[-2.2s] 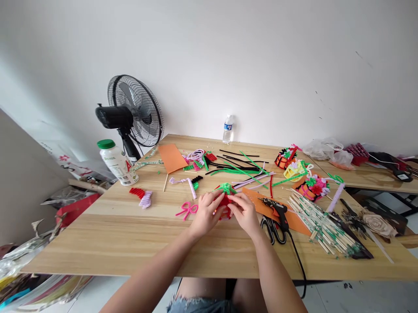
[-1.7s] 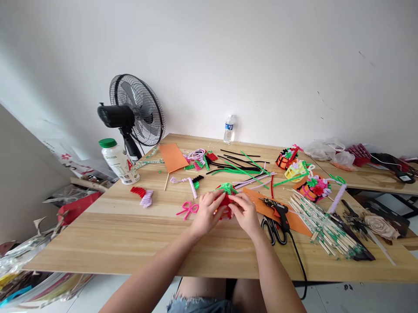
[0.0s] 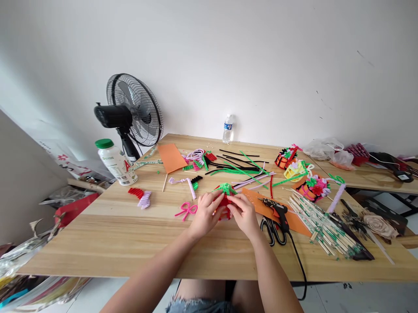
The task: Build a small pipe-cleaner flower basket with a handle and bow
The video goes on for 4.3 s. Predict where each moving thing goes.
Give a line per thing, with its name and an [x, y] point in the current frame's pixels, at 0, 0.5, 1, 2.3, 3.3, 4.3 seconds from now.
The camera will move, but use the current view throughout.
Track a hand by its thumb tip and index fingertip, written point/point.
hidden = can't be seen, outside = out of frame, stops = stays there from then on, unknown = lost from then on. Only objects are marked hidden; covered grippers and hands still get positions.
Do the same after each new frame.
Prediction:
left hand: [222, 206]/[228, 194] [223, 205]/[227, 195] [223, 205]/[227, 194] [223, 205]/[227, 194] [216, 210]/[214, 201] unknown
right hand: [229, 205]/[225, 197] [230, 205]/[225, 197] [230, 204]/[225, 197] [230, 204]/[224, 197] [241, 205]/[235, 191] [257, 200]/[253, 196]

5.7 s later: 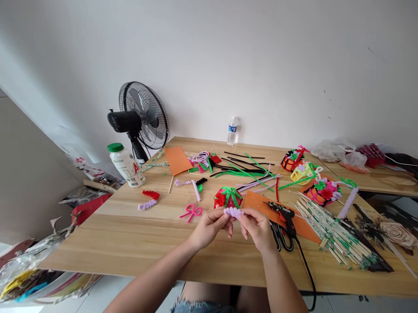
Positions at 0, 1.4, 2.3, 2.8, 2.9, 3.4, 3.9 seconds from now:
left hand: [231, 217]/[233, 226] [224, 211]/[227, 220] [234, 221]/[229, 239] [229, 216]/[227, 235] [230, 216]/[229, 235] [229, 218]/[228, 232] [231, 217]/[228, 237]
right hand: [238, 215]/[236, 217] [235, 218]/[235, 224] [233, 217]/[227, 219] [233, 219]/[228, 211] [232, 218]/[228, 213] [232, 217]/[230, 213] [234, 214]/[232, 213]

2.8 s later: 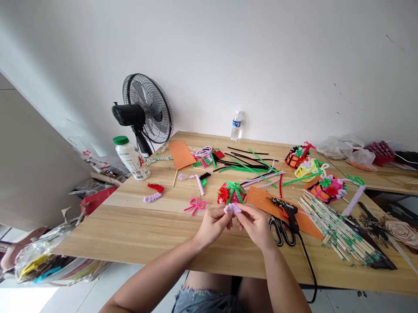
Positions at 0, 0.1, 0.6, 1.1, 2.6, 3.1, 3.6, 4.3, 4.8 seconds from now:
lavender pipe-cleaner flower: [233, 208] [232, 208] [232, 208] [232, 208] [231, 222] [232, 222] [231, 216] [230, 211] [231, 216]
left hand: [234, 210]/[232, 228] [234, 210]/[233, 228] [233, 212]/[232, 225] [235, 211]/[232, 230] [238, 225]/[227, 232] [234, 228]/[225, 233] [238, 220]/[226, 229] [231, 212]/[227, 226] [236, 220]/[231, 227]
right hand: [237, 213]/[232, 205] [237, 212]/[232, 207] [237, 211]/[234, 207] [238, 208]/[236, 207] [235, 220]/[228, 215] [236, 221]/[227, 221] [237, 218]/[229, 215] stops

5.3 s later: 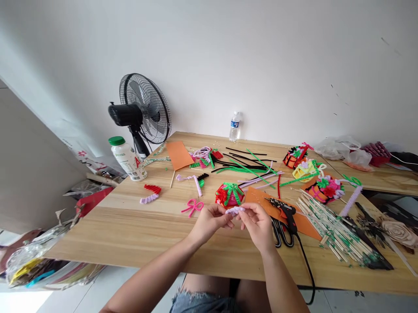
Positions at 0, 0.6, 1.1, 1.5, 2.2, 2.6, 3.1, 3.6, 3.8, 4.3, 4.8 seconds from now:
lavender pipe-cleaner flower: [234, 210] [234, 216] [232, 229] [234, 215] [233, 227] [232, 217] [230, 217] [234, 212] [235, 207] [233, 201] [232, 201]
left hand: [236, 215]/[229, 217] [230, 214]/[234, 217] [233, 224]/[229, 215] [237, 218]/[235, 215] [238, 222]/[235, 225] [239, 223]/[235, 220] [236, 217]/[234, 223] [235, 213]/[234, 215] [225, 207]/[225, 206] [226, 206]/[230, 179] [228, 200]/[236, 184]
right hand: [241, 212]/[241, 208] [236, 215]/[237, 219] [232, 225]/[229, 226] [238, 212]/[234, 213] [236, 220]/[229, 218] [238, 215]/[233, 215] [236, 215]/[230, 216] [239, 211]/[235, 210] [241, 206]/[239, 205] [237, 198]/[234, 199] [237, 197]/[232, 198]

